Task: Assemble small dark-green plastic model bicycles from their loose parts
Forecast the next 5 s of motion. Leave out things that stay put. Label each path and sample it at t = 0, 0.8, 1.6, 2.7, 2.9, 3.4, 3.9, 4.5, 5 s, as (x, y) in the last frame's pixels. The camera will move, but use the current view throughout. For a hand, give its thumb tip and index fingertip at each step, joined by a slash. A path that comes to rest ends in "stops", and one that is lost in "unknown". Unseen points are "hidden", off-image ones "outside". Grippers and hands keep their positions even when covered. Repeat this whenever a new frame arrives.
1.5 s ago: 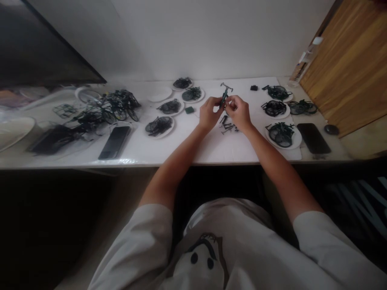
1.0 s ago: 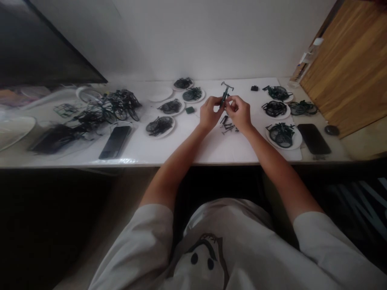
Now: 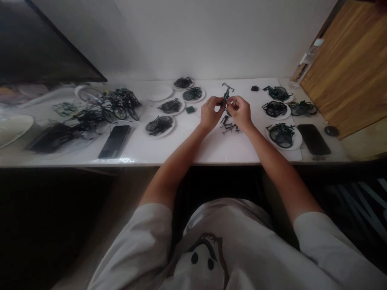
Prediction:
left hand: (226, 102)/(224, 100) (226, 101)/(223, 97) (222, 100)/(220, 94) (224, 102)/(223, 96) (223, 103)/(224, 95) (224, 104)/(225, 95) (226, 103)/(225, 92) stops

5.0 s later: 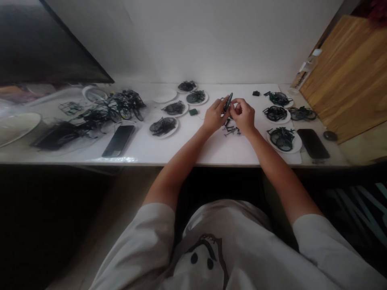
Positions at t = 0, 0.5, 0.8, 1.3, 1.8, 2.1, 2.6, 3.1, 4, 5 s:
partly assembled dark-green model bicycle: (227, 103) (227, 103) (228, 103) (228, 102) (228, 102) (227, 103) (227, 103) (227, 103) (227, 100) (220, 99)
left hand: (231, 108)/(230, 96) (229, 108)/(228, 97) (229, 107)/(228, 96) (228, 107)/(229, 96) (230, 106)/(230, 97) (229, 107)/(229, 98) (229, 108)/(229, 98) (230, 107)/(230, 96) (227, 104)/(224, 97) (216, 100)/(213, 99)

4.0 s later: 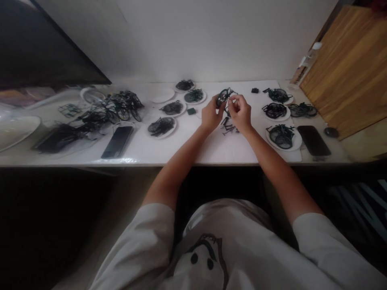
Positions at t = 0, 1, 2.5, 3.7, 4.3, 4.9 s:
partly assembled dark-green model bicycle: (225, 97) (217, 97) (217, 98) (217, 94) (218, 96) (226, 99)
left hand: (225, 102)/(222, 95) (214, 99)/(211, 97) (217, 102)/(215, 101) (215, 98)/(213, 98) (215, 96)/(210, 96) (222, 106)/(223, 100)
right hand: (229, 100)/(228, 101) (226, 106)/(228, 109) (222, 108)/(227, 112) (225, 102)/(230, 105) (230, 101)/(233, 101) (226, 104)/(227, 105)

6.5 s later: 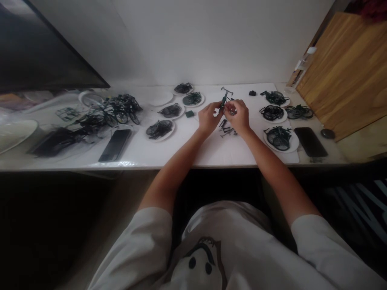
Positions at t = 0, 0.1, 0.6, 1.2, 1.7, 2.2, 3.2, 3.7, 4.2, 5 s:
left hand: (221, 109)/(222, 104) (221, 108)/(222, 104) (221, 109)/(222, 103) (222, 108)/(222, 103) (227, 107)/(224, 99) stops

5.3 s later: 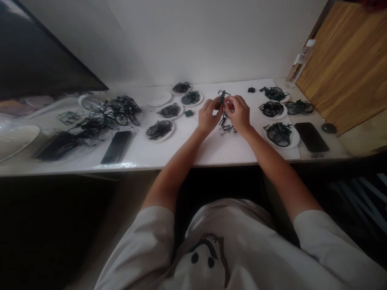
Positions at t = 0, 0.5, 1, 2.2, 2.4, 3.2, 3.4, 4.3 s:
partly assembled dark-green model bicycle: (222, 101) (220, 99) (220, 98) (214, 100) (212, 97) (225, 94) (224, 94) (212, 101)
left hand: (225, 106)/(223, 95) (222, 105)/(220, 100) (221, 106)/(219, 101) (209, 99)/(206, 100) (206, 100)/(204, 98) unknown
right hand: (225, 102)/(223, 101) (221, 101)/(223, 103) (220, 101)/(222, 105) (219, 110)/(223, 115) (219, 104)/(222, 110) (225, 99)/(229, 102) (223, 102)/(227, 103) (230, 104)/(228, 104)

